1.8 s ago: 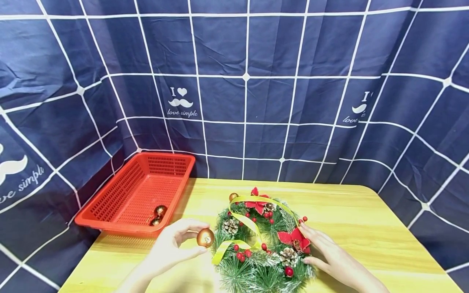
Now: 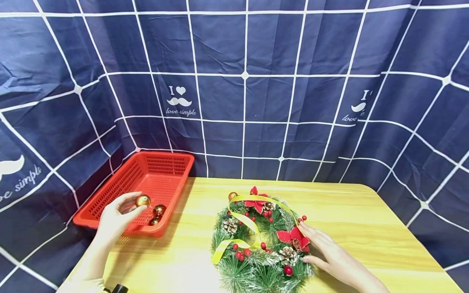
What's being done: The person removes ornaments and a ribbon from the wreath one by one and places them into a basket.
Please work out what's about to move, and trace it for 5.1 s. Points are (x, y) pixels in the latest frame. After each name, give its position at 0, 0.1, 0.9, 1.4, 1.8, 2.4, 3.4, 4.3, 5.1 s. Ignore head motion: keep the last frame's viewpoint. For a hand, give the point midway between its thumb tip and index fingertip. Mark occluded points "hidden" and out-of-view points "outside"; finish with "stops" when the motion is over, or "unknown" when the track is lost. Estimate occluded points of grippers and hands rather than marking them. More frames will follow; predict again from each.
shiny gold ball ornament: (143, 202) (140, 200) (135, 200) (127, 220) stops
left hand: (148, 201) (145, 200) (142, 199) (143, 199) (183, 196) (233, 192) (238, 197) (240, 194) (241, 189)

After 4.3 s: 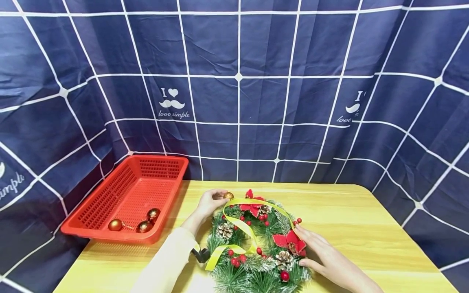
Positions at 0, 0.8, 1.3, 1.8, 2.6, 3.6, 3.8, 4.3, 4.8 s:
shiny gold ball ornament: (229, 197) (231, 193) (229, 188) (223, 182) (189, 183) (130, 202) (130, 204) (136, 221) hidden
left hand: (235, 197) (236, 192) (234, 188) (228, 183) (194, 182) (132, 199) (135, 202) (137, 203) (146, 200)

